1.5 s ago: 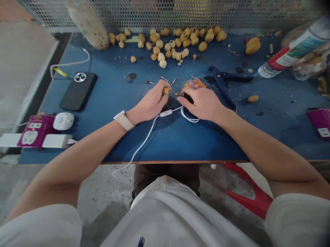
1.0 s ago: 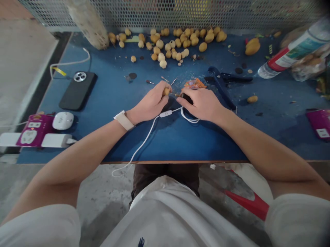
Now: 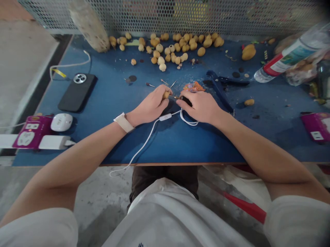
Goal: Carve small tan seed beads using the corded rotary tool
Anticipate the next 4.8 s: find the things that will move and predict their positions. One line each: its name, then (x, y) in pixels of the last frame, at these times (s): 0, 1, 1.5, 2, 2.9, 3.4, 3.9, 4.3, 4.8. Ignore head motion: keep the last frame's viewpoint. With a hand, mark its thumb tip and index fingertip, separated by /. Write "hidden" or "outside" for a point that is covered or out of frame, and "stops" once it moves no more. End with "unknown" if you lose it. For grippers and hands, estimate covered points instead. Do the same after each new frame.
left hand: (165, 101)/(171, 95) (168, 85)/(168, 93) (174, 93)/(169, 90) (172, 97)/(171, 93) (171, 100)/(170, 94) (170, 102)/(172, 98) stops

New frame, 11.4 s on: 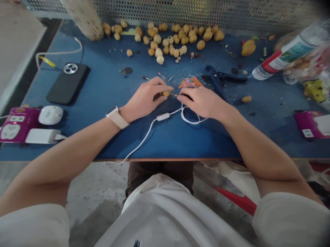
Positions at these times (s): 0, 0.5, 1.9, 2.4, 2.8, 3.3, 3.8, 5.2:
small tan seed bead: (166, 93) (166, 93) (165, 93) (164, 89) (164, 90) (162, 99) (160, 109) hidden
black corded rotary tool: (187, 97) (187, 97) (188, 97) (189, 91) (197, 83) (215, 72) (232, 64) (233, 65)
left hand: (163, 97)/(172, 93) (163, 96)/(172, 93) (163, 97)/(169, 93) (160, 93)/(167, 89) (160, 94)/(167, 91) (163, 101)/(157, 106) (167, 113)/(154, 112) (162, 112)/(157, 117)
right hand: (174, 96)/(179, 103) (173, 96)/(178, 103) (174, 96)/(181, 104) (172, 88)/(184, 98) (195, 57)/(189, 81) (215, 29)/(205, 69) (217, 45)/(223, 69) (213, 54)/(227, 67)

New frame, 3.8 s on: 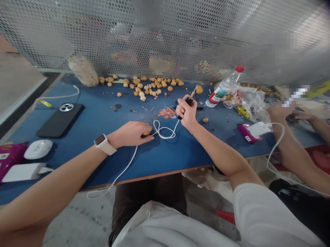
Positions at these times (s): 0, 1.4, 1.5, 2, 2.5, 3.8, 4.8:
black corded rotary tool: (188, 102) (190, 102) (191, 102) (190, 102) (190, 102) (181, 106) (176, 108)
right hand: (176, 94)/(185, 104) (177, 97)/(188, 103) (177, 96)/(188, 103) (177, 96)/(187, 104) (176, 97)/(187, 104) (183, 78)/(176, 101) (175, 84)/(173, 108)

